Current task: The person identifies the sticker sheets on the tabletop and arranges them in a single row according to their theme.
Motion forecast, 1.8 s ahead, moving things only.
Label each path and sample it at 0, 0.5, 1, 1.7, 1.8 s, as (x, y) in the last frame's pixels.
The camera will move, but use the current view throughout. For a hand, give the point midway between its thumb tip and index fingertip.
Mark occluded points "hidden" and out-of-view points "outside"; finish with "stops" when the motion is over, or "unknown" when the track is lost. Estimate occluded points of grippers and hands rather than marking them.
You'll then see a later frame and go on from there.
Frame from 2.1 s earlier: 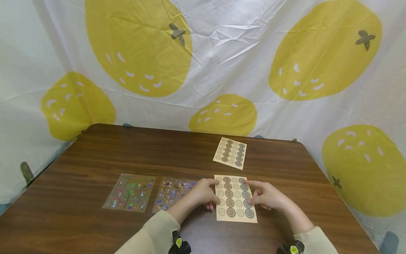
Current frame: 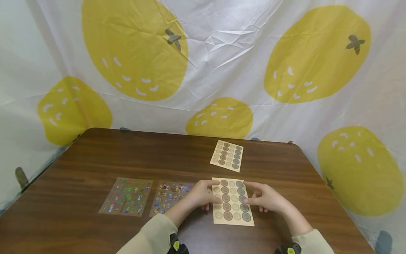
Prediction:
left hand: (222, 188) (221, 183) (219, 171) (217, 155) (217, 154)
right hand: (244, 187) (245, 183) (247, 173) (246, 160) (246, 159)

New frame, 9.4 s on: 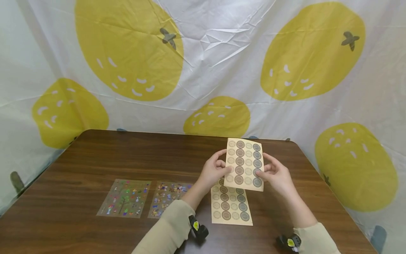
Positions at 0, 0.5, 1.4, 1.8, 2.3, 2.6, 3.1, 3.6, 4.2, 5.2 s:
cream sheet of round stickers: (244, 164) (251, 170) (261, 183) (263, 187) (267, 190) (268, 192) (269, 195) (270, 198) stops
left hand: (230, 157) (236, 163) (245, 174) (247, 178) (249, 182) (250, 184) (251, 186) (252, 189) (253, 191) (253, 193)
right hand: (258, 160) (264, 166) (273, 178) (276, 179) (277, 181) (278, 183) (279, 185) (279, 188) (278, 191) (276, 192)

